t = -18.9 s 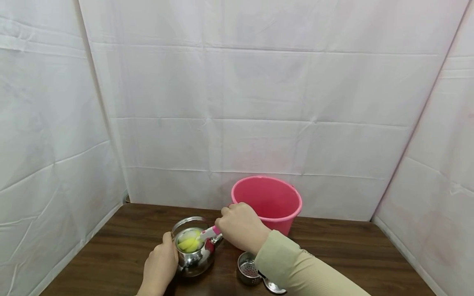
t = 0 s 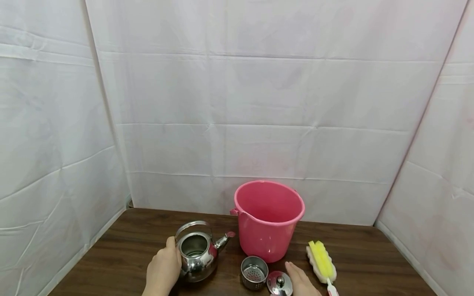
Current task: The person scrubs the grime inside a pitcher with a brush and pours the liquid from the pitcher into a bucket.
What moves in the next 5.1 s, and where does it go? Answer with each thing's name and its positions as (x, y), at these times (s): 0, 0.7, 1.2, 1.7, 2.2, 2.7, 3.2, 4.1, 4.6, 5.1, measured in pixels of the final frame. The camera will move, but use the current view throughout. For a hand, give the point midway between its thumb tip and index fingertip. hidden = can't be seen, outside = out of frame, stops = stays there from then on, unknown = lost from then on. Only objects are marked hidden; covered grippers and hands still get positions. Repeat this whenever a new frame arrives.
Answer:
right hand: (278, 275) (263, 269) (255, 265) (248, 260) (243, 255) (237, 252) (230, 249) (223, 245) (218, 244) (215, 242)

